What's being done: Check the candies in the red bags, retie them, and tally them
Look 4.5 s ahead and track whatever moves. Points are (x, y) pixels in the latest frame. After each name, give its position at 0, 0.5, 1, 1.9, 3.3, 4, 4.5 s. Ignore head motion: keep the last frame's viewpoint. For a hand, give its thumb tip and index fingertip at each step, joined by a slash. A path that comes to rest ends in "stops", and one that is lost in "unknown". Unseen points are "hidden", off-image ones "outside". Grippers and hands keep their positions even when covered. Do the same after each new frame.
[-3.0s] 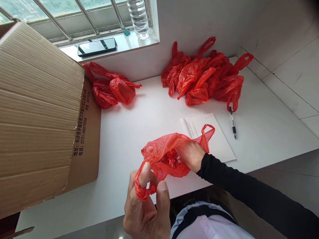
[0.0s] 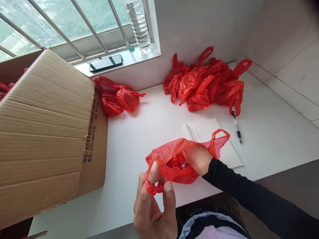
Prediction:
left hand: (167, 182)/(165, 173) (167, 183)/(165, 173) (168, 180)/(159, 165) (167, 182)/(159, 168) (165, 181)/(153, 167) (167, 181)/(155, 166) (168, 180)/(155, 165)

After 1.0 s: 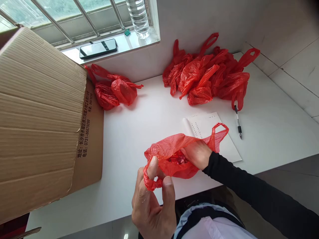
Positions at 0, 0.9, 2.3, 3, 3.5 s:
left hand: (167, 177)/(158, 163) (166, 179)/(158, 167) (164, 179)/(151, 166) (166, 178)/(154, 164) (167, 177)/(154, 163)
right hand: (178, 148)/(177, 149) (177, 151)/(177, 151) (174, 168)/(167, 161) (183, 160)/(179, 159) (181, 161)/(177, 160)

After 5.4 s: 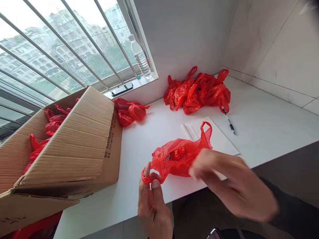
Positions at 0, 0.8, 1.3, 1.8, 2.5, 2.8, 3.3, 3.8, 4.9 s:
red plastic bag of candies: (177, 157) (179, 161) (177, 160) (175, 157) (173, 159) (165, 156) (171, 174) (175, 156) (173, 167)
left hand: (155, 182)/(157, 174) (168, 175)/(161, 170) (165, 171)/(158, 168) (164, 171)/(155, 164) (125, 155)/(134, 146) (125, 137)/(138, 135) (155, 135)/(158, 150) (160, 137)/(165, 143) (165, 142)/(171, 152)
right hand: (199, 173)/(190, 176) (191, 165)/(188, 168) (188, 164)/(182, 163) unknown

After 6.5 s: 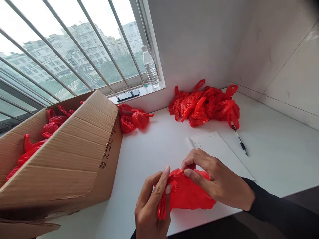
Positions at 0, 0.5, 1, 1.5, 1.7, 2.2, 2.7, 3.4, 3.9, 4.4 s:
red plastic bag of candies: (188, 191) (182, 190) (183, 190) (183, 192) (183, 194) (183, 195) (183, 195) (180, 193) (181, 193) (179, 188)
left hand: (165, 189)/(170, 170) (160, 191)/(166, 174) (161, 191)/(166, 175) (160, 191)/(166, 177) (160, 192)/(165, 177) (160, 194)/(167, 181) (160, 193)/(166, 180) unknown
right hand: (187, 172)/(184, 174) (187, 172)/(185, 175) (186, 173)/(185, 175) (185, 173)/(185, 176) (185, 174)/(185, 178) (185, 176)/(185, 178) (185, 175)/(185, 178) (184, 175)/(186, 180) (186, 174)/(187, 179) (195, 167)/(196, 173)

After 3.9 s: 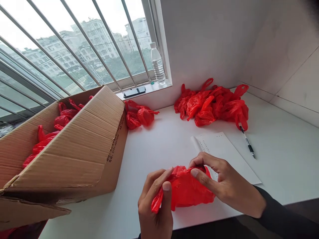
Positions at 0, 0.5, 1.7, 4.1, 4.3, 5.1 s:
red plastic bag of candies: (188, 188) (185, 184) (176, 184) (156, 108) (157, 111) (157, 111)
red plastic bag of candies: (195, 104) (195, 104) (195, 104) (195, 104) (195, 104) (177, 140)
left hand: (168, 182)/(173, 171) (149, 183)/(153, 174) (152, 170)/(159, 166) (167, 114)/(164, 108) (180, 112)/(178, 107) (161, 131)/(165, 132)
right hand: (193, 170)/(193, 175) (201, 164)/(202, 170) (186, 175)/(180, 172) unknown

